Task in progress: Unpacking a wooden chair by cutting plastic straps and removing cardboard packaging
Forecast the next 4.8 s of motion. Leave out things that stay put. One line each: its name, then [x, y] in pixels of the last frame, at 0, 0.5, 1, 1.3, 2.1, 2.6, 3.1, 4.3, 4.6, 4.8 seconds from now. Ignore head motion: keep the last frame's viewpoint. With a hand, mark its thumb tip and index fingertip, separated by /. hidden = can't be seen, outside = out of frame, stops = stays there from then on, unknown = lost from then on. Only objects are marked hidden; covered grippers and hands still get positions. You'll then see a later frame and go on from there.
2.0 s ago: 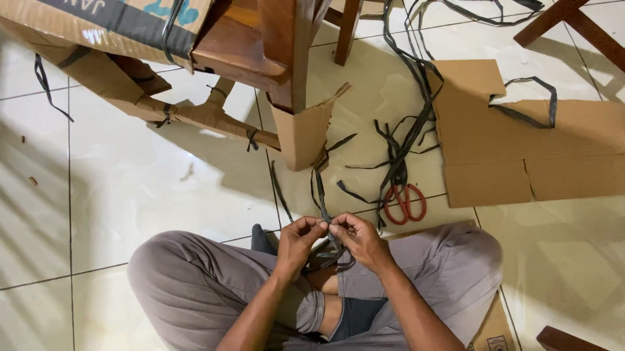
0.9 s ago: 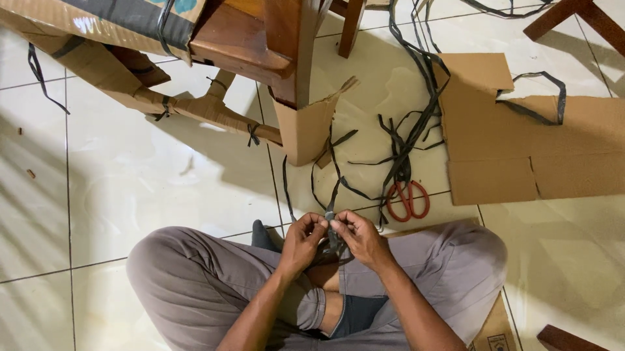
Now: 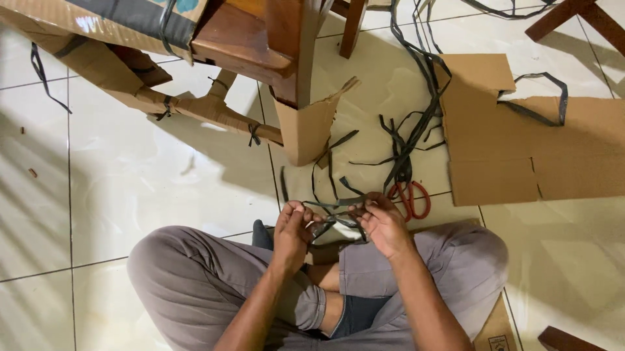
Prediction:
black plastic strap: [327, 210] [318, 215] [318, 214] [324, 198] [351, 193] [324, 220] [304, 211] [314, 207] stops
left hand: [301, 208]/[301, 208] [303, 202]/[304, 202] [307, 207]/[309, 209] [278, 203]/[276, 202] [316, 205]/[305, 181] [319, 176]/[336, 175] [298, 176]/[309, 168] [307, 195]/[304, 183] [324, 213]/[299, 204] [305, 206]/[293, 190]
right hand: [363, 202]/[368, 200] [336, 222]/[331, 216] [314, 239]/[319, 239] [382, 190]/[378, 199] [378, 207]/[383, 220] [353, 253]/[355, 260] [327, 248]/[328, 258] [391, 184]/[395, 182] [407, 185]/[393, 180] [417, 186]/[399, 179]

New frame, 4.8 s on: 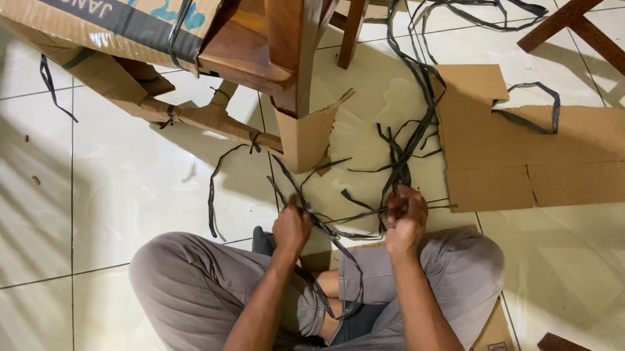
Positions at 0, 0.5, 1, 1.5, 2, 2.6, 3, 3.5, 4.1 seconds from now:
black plastic strap: [314, 219] [317, 216] [317, 206] [337, 211] [307, 205] [312, 196] [313, 203] [319, 203] [306, 238]
left hand: [305, 213]/[293, 198] [296, 195]/[305, 198] [303, 196]/[316, 199] [345, 226]/[335, 214] [293, 205]/[294, 193] [320, 205]/[315, 192] [320, 200]/[326, 201] [326, 211]/[330, 205] [313, 238]/[314, 242]
right hand: [416, 193]/[398, 187] [337, 227]/[331, 218] [334, 229]/[337, 212] [344, 216]/[344, 196] [358, 210]/[355, 199] [377, 202]/[374, 200] [379, 205]/[371, 200] [349, 204]/[353, 188] [402, 199]/[395, 205]

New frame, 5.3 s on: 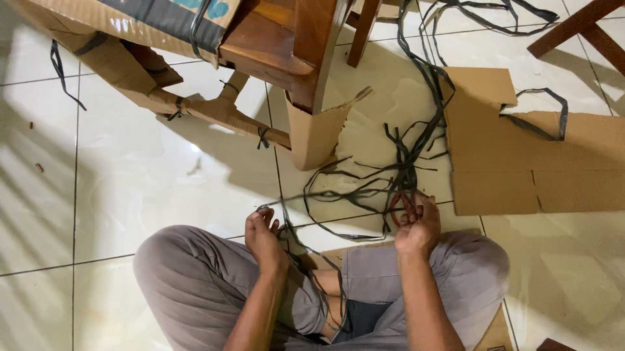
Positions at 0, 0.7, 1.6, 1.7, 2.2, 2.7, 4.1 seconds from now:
black plastic strap: [286, 222] [299, 228] [286, 208] [283, 205] [292, 199] [284, 202] [303, 202]
thin black plastic strip: [347, 197] [350, 222] [357, 207] [355, 208] [334, 196] [351, 195] [393, 183]
left hand: [257, 214]/[266, 212] [335, 214]/[340, 181] [245, 199]/[248, 201] [249, 198]/[252, 200] [270, 196]/[276, 208] [264, 198]/[267, 210] [312, 201]/[321, 205]
right hand: [425, 198]/[425, 207] [395, 234]/[399, 243] [449, 200]/[442, 205] [440, 195]/[433, 203] [361, 203]/[355, 189] [393, 198]/[396, 203] [384, 197]/[391, 196]

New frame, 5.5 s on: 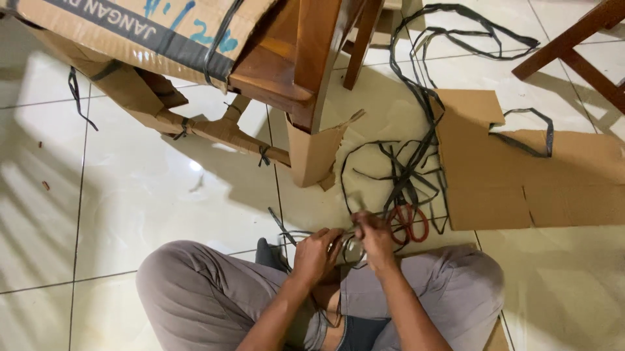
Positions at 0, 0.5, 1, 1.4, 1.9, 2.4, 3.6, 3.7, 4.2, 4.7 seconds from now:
black plastic strap: [327, 242] [332, 220] [312, 219] [310, 217] [313, 215] [317, 213] [300, 147] [300, 147] [305, 154] [301, 153]
small folded cardboard sleeve: [313, 154] [313, 154] [315, 140] [312, 138] [309, 138] [308, 146] [308, 139] stops
left hand: [340, 241]/[343, 235] [319, 209]/[305, 187] [329, 142]/[282, 109] [318, 133]/[300, 108] [304, 128]/[308, 101] [292, 100]/[291, 90] [270, 111]/[284, 114] [268, 116]/[282, 113] [295, 149]/[298, 153] [296, 152]/[298, 156]
right hand: [360, 211]/[354, 219] [377, 221]/[369, 223] [318, 146]/[338, 122] [294, 137]/[316, 108] [288, 143]/[309, 108] [309, 143]/[303, 108] [332, 113]/[328, 123] [332, 113]/[330, 128] [315, 156]/[309, 158] [310, 159]/[299, 157]

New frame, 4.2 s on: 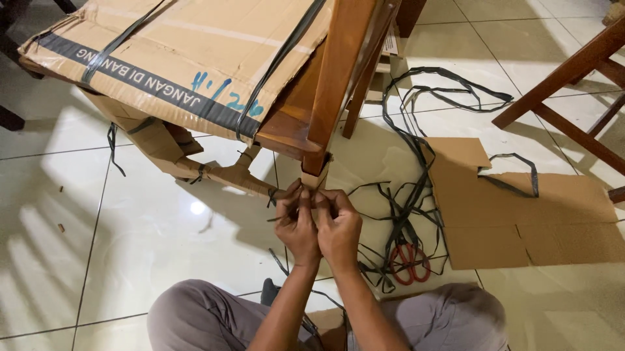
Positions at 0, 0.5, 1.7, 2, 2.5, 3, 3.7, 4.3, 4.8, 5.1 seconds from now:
left hand: [304, 190]/[306, 194] [305, 193]/[306, 197] [309, 206]/[309, 206] [306, 203]/[308, 211] [308, 190]/[305, 203] [305, 195]/[306, 202] [307, 204]/[309, 206] [305, 199]/[307, 203] [294, 173]/[294, 186] [296, 161]/[292, 188]
right hand: [321, 196]/[316, 199] [317, 199]/[307, 197] [303, 195]/[307, 196] [312, 200]/[310, 201] [315, 200]/[317, 197] [311, 196]/[314, 194] [312, 195]/[317, 193] [323, 194]/[324, 197] [338, 174]/[340, 170] [328, 189]/[322, 183]

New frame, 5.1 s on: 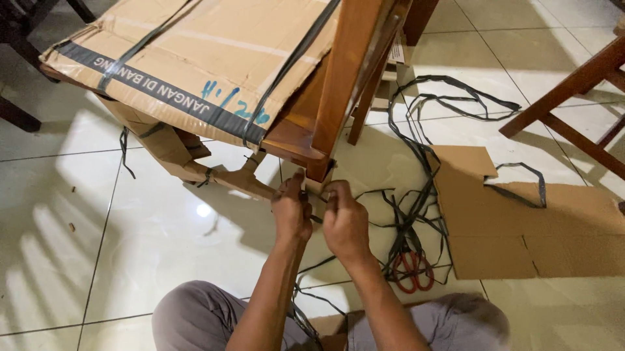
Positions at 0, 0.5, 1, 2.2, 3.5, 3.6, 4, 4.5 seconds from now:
left hand: [302, 169]/[298, 195] [285, 170]/[291, 192] [307, 212]/[304, 225] [320, 233]/[329, 230] [308, 215]/[315, 215] [309, 216]/[314, 218] [287, 197]/[312, 201] [318, 197]/[318, 209]
right hand: [334, 196]/[327, 190] [330, 204]/[321, 199] [335, 207]/[324, 201] [320, 208]/[318, 204] [323, 209]/[313, 210] [323, 209]/[311, 206] [323, 207]/[316, 208] [321, 207]/[316, 207]

